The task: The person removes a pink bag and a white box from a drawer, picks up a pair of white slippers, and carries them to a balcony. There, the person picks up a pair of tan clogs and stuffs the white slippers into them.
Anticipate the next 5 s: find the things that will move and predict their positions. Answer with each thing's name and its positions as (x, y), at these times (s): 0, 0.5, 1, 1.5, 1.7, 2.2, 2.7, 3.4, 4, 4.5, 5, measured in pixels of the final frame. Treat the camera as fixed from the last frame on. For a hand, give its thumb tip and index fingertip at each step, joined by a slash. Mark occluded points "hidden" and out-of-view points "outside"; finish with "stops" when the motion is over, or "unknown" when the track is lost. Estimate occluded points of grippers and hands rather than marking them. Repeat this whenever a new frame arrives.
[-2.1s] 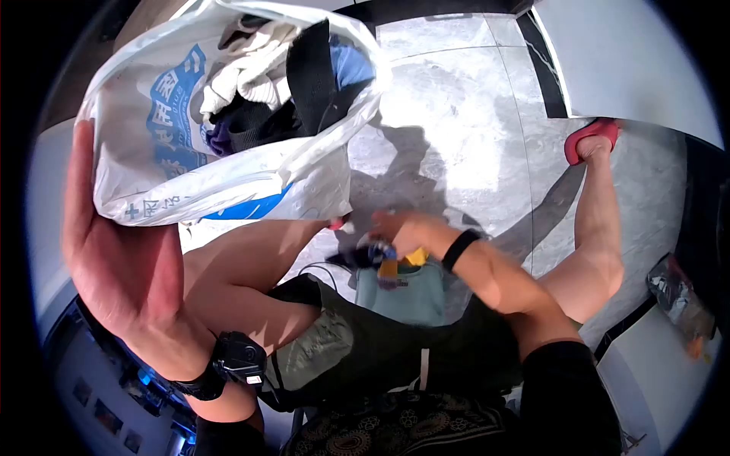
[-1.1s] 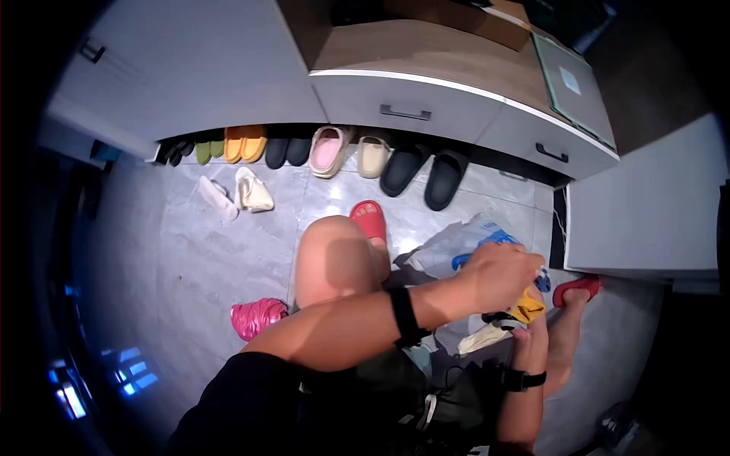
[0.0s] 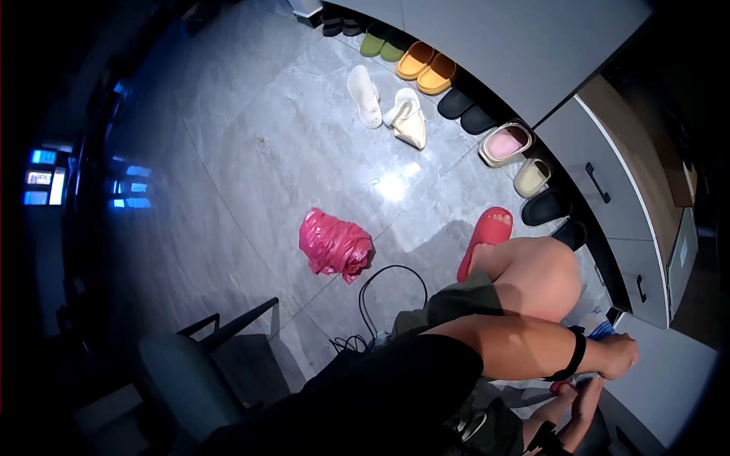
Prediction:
white plastic bag with blue print: (595, 313) (602, 298) (540, 316) (506, 337) stops
shiny pink bag: (336, 244) (336, 244) (336, 244) (336, 244) (336, 244) (324, 232) (516, 174) (672, 354) (625, 312) (626, 301) (638, 283)
white drawer with black handle: (641, 287) (641, 287) (641, 287) (641, 287) (641, 287) (639, 288) (605, 346) (585, 368) (585, 367) stops
left hand: (620, 364)/(617, 370) (624, 329)/(626, 331) (585, 348)/(584, 344) (453, 101)/(439, 90) (330, 186)/(305, 180) (333, 231)/(340, 248) (491, 177)/(478, 128) (672, 323)/(689, 341) (622, 296)/(635, 301) (615, 293)/(631, 307) (632, 281)/(632, 290)
right hand: (594, 368)/(590, 363) (585, 379)/(604, 367) (554, 337)/(558, 328) (566, 333)/(564, 326) (619, 309)/(630, 307) (628, 293)/(638, 288) (589, 353)/(599, 347) (565, 374)/(577, 367) (570, 372)/(575, 365) (572, 375)/(576, 366) (578, 370)/(579, 363)

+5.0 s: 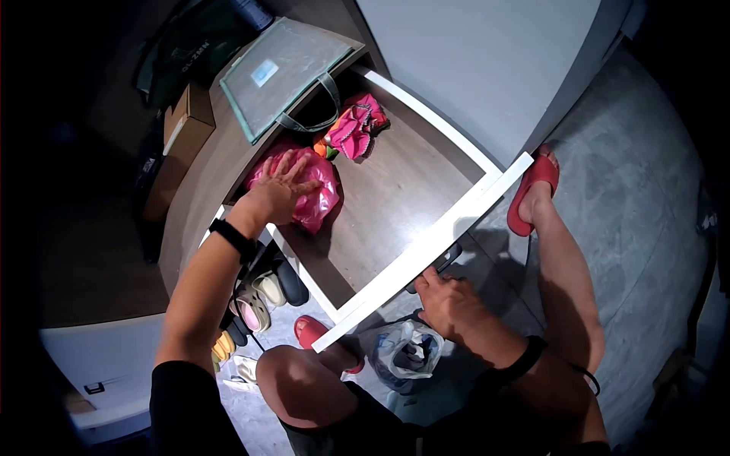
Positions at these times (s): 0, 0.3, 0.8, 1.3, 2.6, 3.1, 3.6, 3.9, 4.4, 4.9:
white drawer with black handle: (431, 258) (430, 260) (417, 254) (428, 241) (428, 241) (428, 241) (428, 241) (428, 241) (441, 279) (449, 300)
white box of face masks: hidden hidden hidden hidden hidden hidden hidden hidden (132, 427) (364, 281)
left hand: (292, 211)/(319, 183) (297, 205)/(304, 168) (241, 281)/(237, 252) (113, 405)/(104, 397) unknown
right hand: (428, 298)/(424, 286) (431, 303)/(424, 285) (415, 310)/(409, 274) (404, 326)/(410, 271) unknown

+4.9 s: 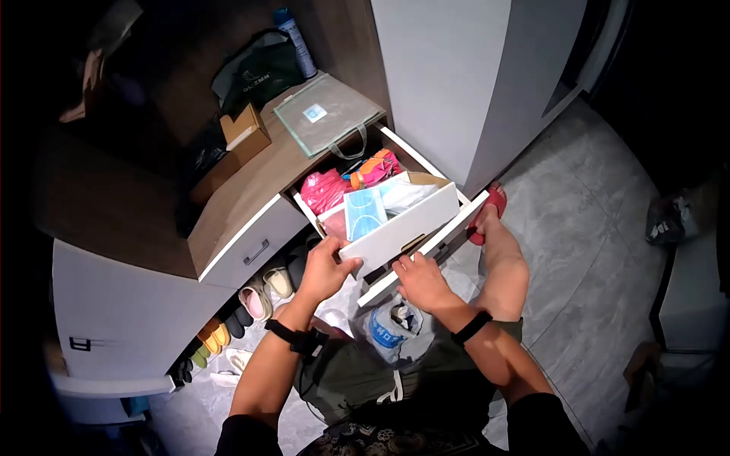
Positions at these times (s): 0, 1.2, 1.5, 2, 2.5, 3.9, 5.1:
white drawer with black handle: (427, 251) (431, 253) (434, 250) (430, 249) (413, 242) (345, 179) (345, 179)
white box of face masks: (390, 217) (401, 226) (395, 221) (395, 221) (395, 221) (395, 221) hidden
pack of blue face masks: (365, 212) (382, 210) (399, 198) (408, 196) (408, 196) (408, 196) hidden
left hand: (358, 263)/(350, 252) (372, 223)/(358, 211) (391, 207)/(385, 200) (393, 219)/(393, 220) (239, 278)/(241, 272) (288, 210)/(271, 184) (294, 188)/(281, 185)
right hand: (402, 287)/(400, 267) (406, 287)/(401, 271) (406, 278)/(403, 269) (415, 289)/(417, 277) (394, 264)/(408, 258) (319, 152)/(324, 129) (335, 157)/(340, 157)

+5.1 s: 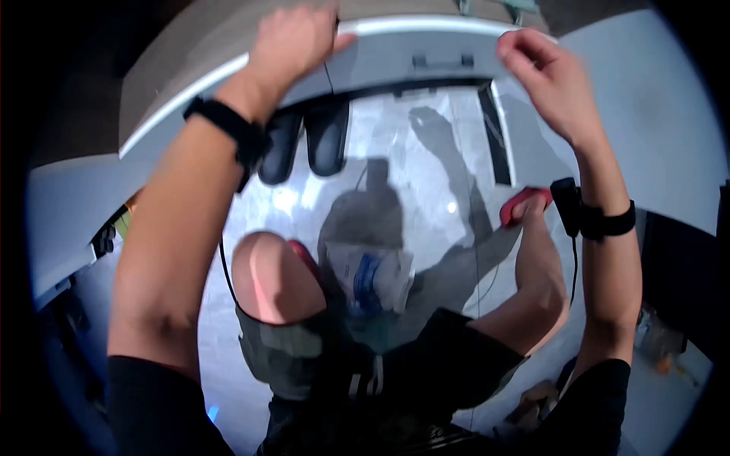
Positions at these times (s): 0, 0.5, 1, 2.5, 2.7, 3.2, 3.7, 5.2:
white plastic bag with blue print: (370, 279) (378, 279) (487, 219) (431, 219) (400, 226) (430, 226) (429, 254) (523, 319)
white slipper: (151, 263) (151, 263) (151, 263) (146, 266) (150, 272) (146, 275) (158, 244) (154, 373)
white slipper: (168, 243) (168, 243) (168, 243) (168, 243) (168, 243) (168, 243) (181, 243) (132, 345)
left hand: (351, 36)/(327, 18) (274, 114)/(271, 80) (200, 353)/(195, 342) (168, 264)/(166, 260) (162, 279)/(162, 282) (159, 281)/(148, 278) (183, 254)/(180, 250) (119, 383)/(118, 361)
right hand: (505, 52)/(504, 54) (413, 273)/(407, 270) (566, 244)/(547, 226) (550, 231)/(566, 218) (504, 230)/(532, 208) (553, 250)/(565, 226) (553, 284)/(554, 277) (574, 343)/(571, 337)

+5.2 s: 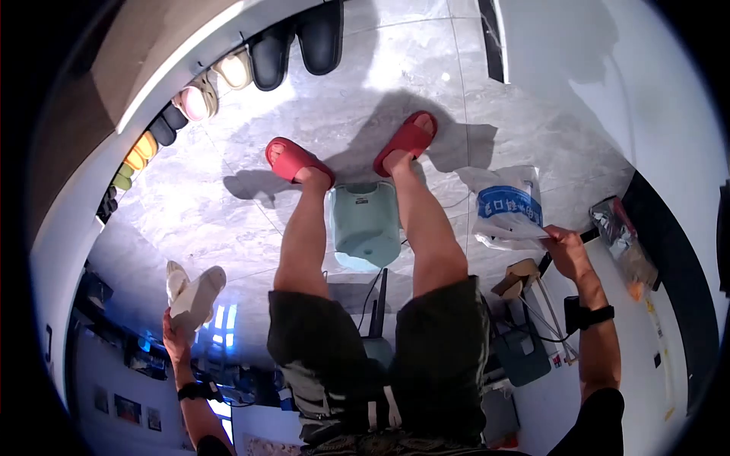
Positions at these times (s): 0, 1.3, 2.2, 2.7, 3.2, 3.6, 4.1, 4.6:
white plastic bag with blue print: (506, 207) (551, 351) (626, 335) (656, 310) (658, 304) (648, 302) (642, 288) (643, 277)
bunch of yellow, blue and black socks: hidden hidden hidden hidden (659, 310) (648, 314) (644, 296) (645, 283)
white slipper: (201, 299) (636, 393) (669, 303) (661, 306) (664, 303) (661, 289) (652, 273) (650, 279)
white slipper: (177, 285) (666, 326) (667, 291) hidden hidden hidden hidden hidden
left hand: (177, 327)/(170, 308) (661, 417)/(668, 385) (679, 296)/(678, 293) (661, 303)/(661, 303) (663, 304)/(663, 302) (662, 288)/(660, 286) (649, 273)/(646, 270) (649, 277)/(647, 275)
right hand: (544, 240)/(543, 235) (561, 370)/(551, 368) (628, 349)/(628, 347) (660, 324)/(658, 321) (660, 308)/(658, 317) (652, 307)/(649, 311) (646, 294)/(641, 298) (646, 283)/(641, 287)

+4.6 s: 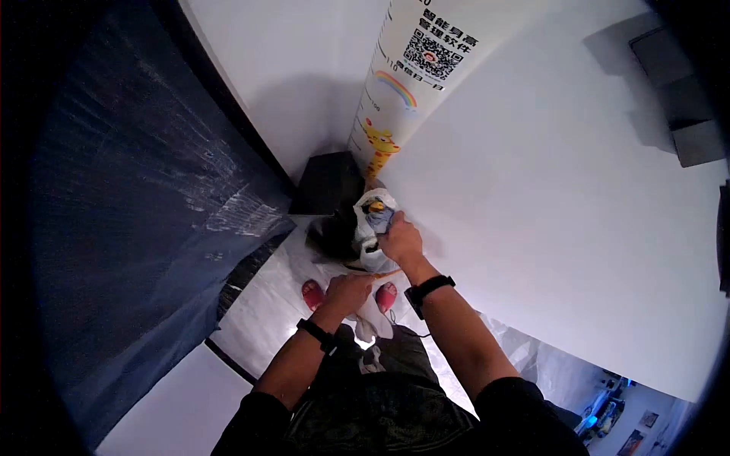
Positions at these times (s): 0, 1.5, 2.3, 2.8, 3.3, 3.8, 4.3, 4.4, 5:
white plastic bag with blue print: (374, 226) (396, 225) (396, 225) hidden hidden hidden hidden hidden hidden
white slipper: (372, 316) (388, 331) outside outside outside outside outside outside outside
white slipper: hidden (370, 350) outside outside outside outside outside outside outside
left hand: (367, 288)/(367, 283) (363, 320)/(371, 302) outside outside outside outside outside outside outside
right hand: (378, 233)/(398, 221) (463, 405)/(469, 400) outside outside outside outside outside outside outside

